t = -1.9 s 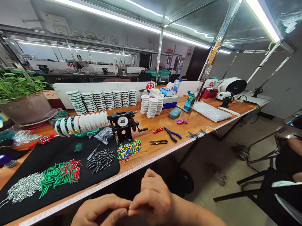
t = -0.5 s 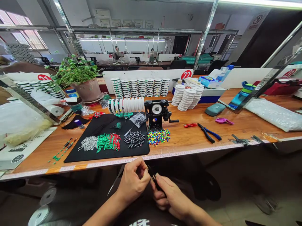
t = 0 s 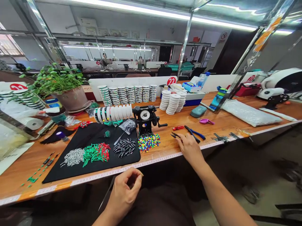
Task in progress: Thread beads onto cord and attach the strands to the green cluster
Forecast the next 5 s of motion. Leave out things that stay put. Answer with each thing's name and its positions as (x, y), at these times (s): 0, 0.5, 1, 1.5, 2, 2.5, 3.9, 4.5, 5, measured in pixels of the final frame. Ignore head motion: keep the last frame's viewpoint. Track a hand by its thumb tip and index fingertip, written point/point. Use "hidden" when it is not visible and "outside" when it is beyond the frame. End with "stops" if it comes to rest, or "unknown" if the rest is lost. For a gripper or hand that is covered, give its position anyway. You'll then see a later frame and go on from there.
black thread snips: (177, 136) (178, 145) stops
thin dark cord: hidden hidden hidden hidden (135, 185) (141, 176) (141, 190) (141, 189) (140, 186)
left hand: (141, 176)/(142, 181) (144, 181)/(149, 180) (77, 143)/(77, 147) (76, 143)/(73, 147) (135, 184)/(134, 193) (141, 185)/(139, 189) (140, 184)/(137, 182) (140, 185)/(137, 182) (140, 188)/(138, 190)
right hand: (178, 136)/(177, 137) (147, 180)/(145, 189) (147, 186)/(148, 193) (146, 189)/(148, 198) (139, 186)/(136, 191) (146, 176)/(144, 181) (145, 192)/(144, 199) (144, 191)/(146, 197) (140, 186)/(141, 194)

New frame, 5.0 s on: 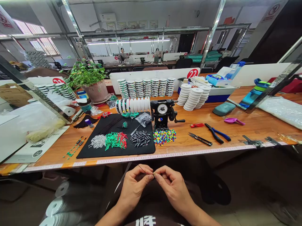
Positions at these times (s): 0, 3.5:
left hand: (154, 175)/(152, 176) (64, 184)/(60, 190)
right hand: (155, 173)/(154, 180) (123, 201)/(123, 201)

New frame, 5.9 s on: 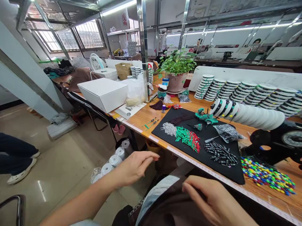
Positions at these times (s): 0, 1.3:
left hand: (158, 166)/(163, 165) (152, 165)/(150, 169)
right hand: (182, 185)/(189, 204) (193, 179)/(195, 191)

